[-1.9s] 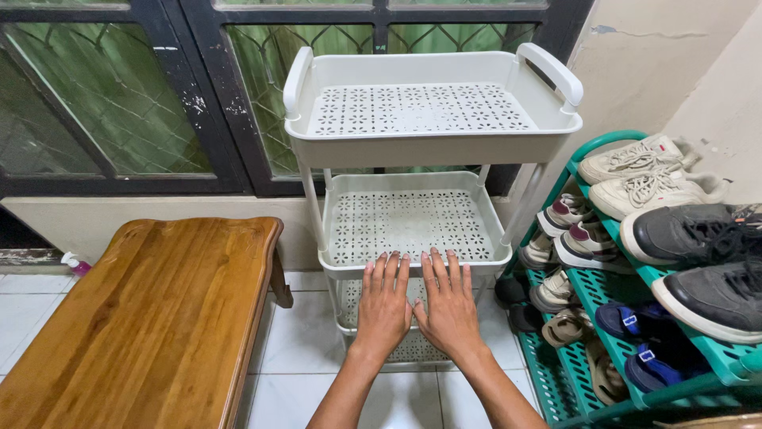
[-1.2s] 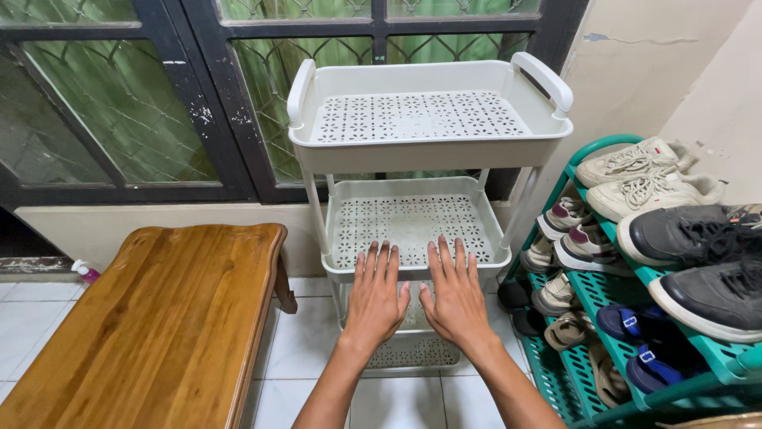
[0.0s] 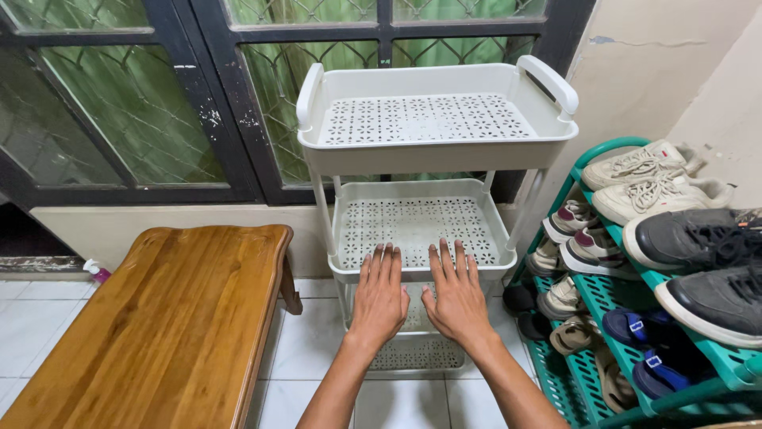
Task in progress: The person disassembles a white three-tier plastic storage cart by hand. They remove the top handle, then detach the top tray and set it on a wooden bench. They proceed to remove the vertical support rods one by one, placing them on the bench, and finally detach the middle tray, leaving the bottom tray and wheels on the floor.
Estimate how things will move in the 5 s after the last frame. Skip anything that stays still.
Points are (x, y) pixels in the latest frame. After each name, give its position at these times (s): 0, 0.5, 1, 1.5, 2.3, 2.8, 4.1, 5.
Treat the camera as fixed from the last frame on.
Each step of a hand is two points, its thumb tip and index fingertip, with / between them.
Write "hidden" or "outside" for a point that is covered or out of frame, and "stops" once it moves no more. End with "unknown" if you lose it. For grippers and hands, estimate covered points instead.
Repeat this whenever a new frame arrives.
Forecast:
left hand: (405, 288)/(394, 248) (414, 284)/(406, 241) (418, 267)/(410, 225) (412, 277)/(406, 229) (395, 280)/(383, 253) (332, 137)/(318, 120) (357, 228)/(363, 242) (283, 158)/(293, 156)
right hand: (426, 289)/(434, 246) (425, 284)/(434, 239) (425, 274)/(439, 227) (430, 277)/(443, 231) (447, 274)/(462, 246) (541, 138)/(567, 116) (533, 174)/(537, 166) (407, 275)/(449, 238)

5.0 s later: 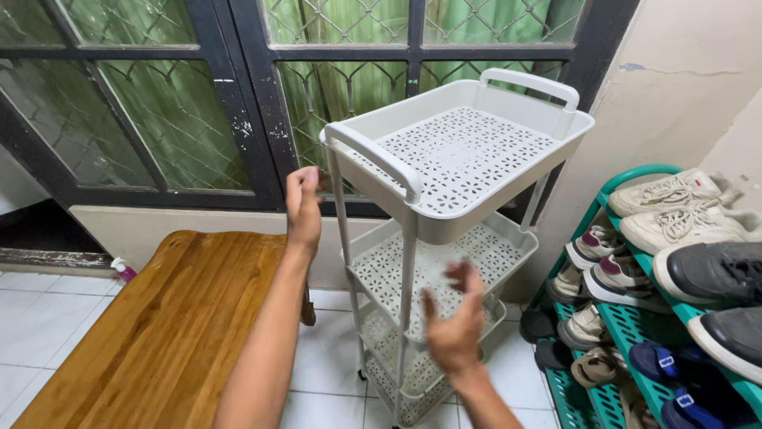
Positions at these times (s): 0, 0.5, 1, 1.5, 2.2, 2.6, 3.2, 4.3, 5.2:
white plastic cart handle: (373, 153) (373, 153) (373, 153) (373, 153) (482, 180) (463, 179) (477, 179) (473, 181) (482, 172)
left hand: (309, 172)/(319, 170) (343, 206)/(371, 230) (398, 252)/(404, 282) (390, 251)/(401, 277) (400, 190)/(396, 187) (385, 184)/(383, 184) (393, 192)/(387, 189) (396, 191)/(392, 188) (400, 178)/(398, 184)
right hand: (423, 293)/(467, 259) (428, 314)/(459, 286) (496, 296)/(519, 270) (494, 298)/(513, 272) (548, 188)/(555, 172) (531, 197)/(540, 181) (542, 194)/(549, 179) (538, 194)/(543, 186) (549, 183)/(551, 177)

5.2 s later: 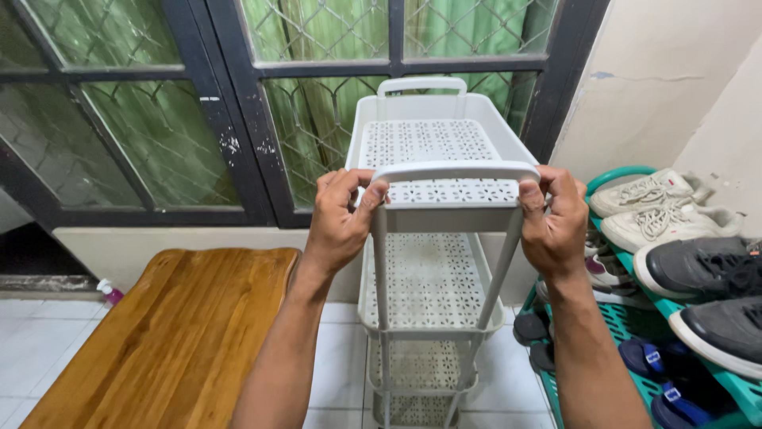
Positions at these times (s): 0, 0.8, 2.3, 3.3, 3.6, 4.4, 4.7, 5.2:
white plastic cart handle: (456, 170) (457, 150) (457, 180) (49, 408) outside outside outside outside
left hand: (384, 185)/(383, 190) (377, 164)/(385, 150) (379, 180)/(368, 139) outside outside outside outside outside
right hand: (523, 183)/(525, 179) (538, 166)/(529, 151) (539, 187)/(556, 146) (174, 377)/(162, 362) outside outside outside outside

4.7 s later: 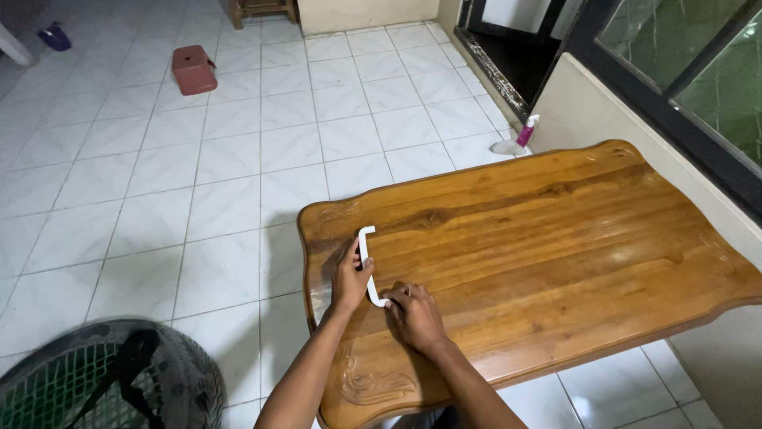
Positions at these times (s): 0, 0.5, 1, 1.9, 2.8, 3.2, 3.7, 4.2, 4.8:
left hand: (370, 259)/(357, 238) (367, 257)/(356, 242) (457, 314)/(457, 292) unknown
right hand: (389, 303)/(382, 295) (392, 304)/(388, 285) (519, 320)/(525, 296) unknown

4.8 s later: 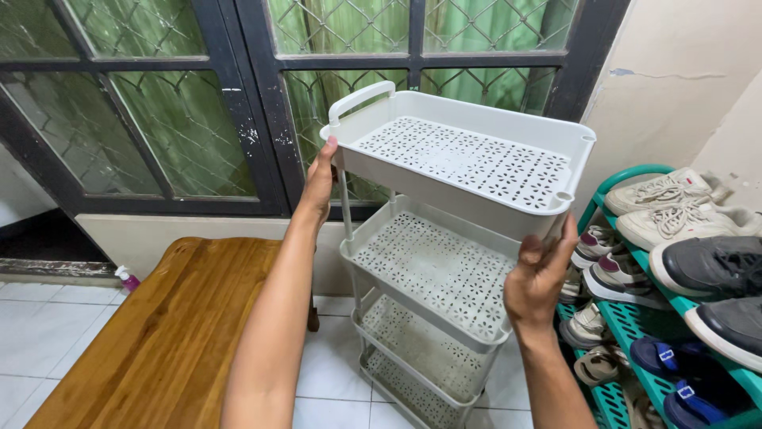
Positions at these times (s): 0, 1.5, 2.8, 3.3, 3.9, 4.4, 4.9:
white plastic cart handle: (361, 95) (361, 95) (361, 95) (361, 95) (451, 164) stops
left hand: (330, 142)/(339, 142) (302, 158)/(318, 170) (369, 205)/(377, 228) (394, 222)/(389, 256) (359, 212)/(337, 209) (386, 179)/(380, 173) (384, 175)/(378, 171)
right hand: (534, 237)/(562, 207) (571, 189)/(597, 174) (489, 228)/(549, 175) (518, 209)/(546, 156) (518, 182)/(521, 176) (519, 180)/(521, 180) (514, 179)/(523, 183)

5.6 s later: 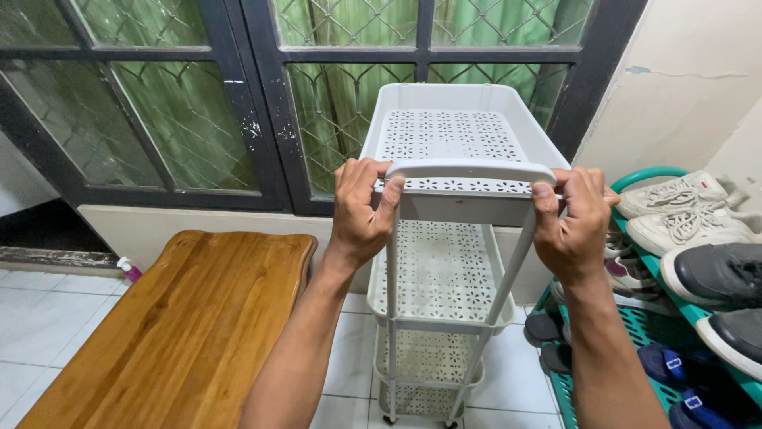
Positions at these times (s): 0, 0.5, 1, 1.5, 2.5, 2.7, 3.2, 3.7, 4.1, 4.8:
white plastic cart handle: (472, 169) (470, 169) (483, 167) (495, 164) (324, 206) (220, 246) (35, 374) outside outside outside
left hand: (401, 179)/(395, 175) (400, 182)/(389, 175) (401, 175)/(400, 170) (397, 166)/(402, 134) (252, 203)/(245, 171) (166, 293)/(162, 258) outside outside outside outside
right hand: (536, 184)/(539, 184) (553, 173)/(550, 184) (552, 176)/(547, 182) (559, 170)/(568, 139) (428, 157)/(429, 123) (310, 165)/(312, 136) (47, 383)/(45, 339) outside outside outside

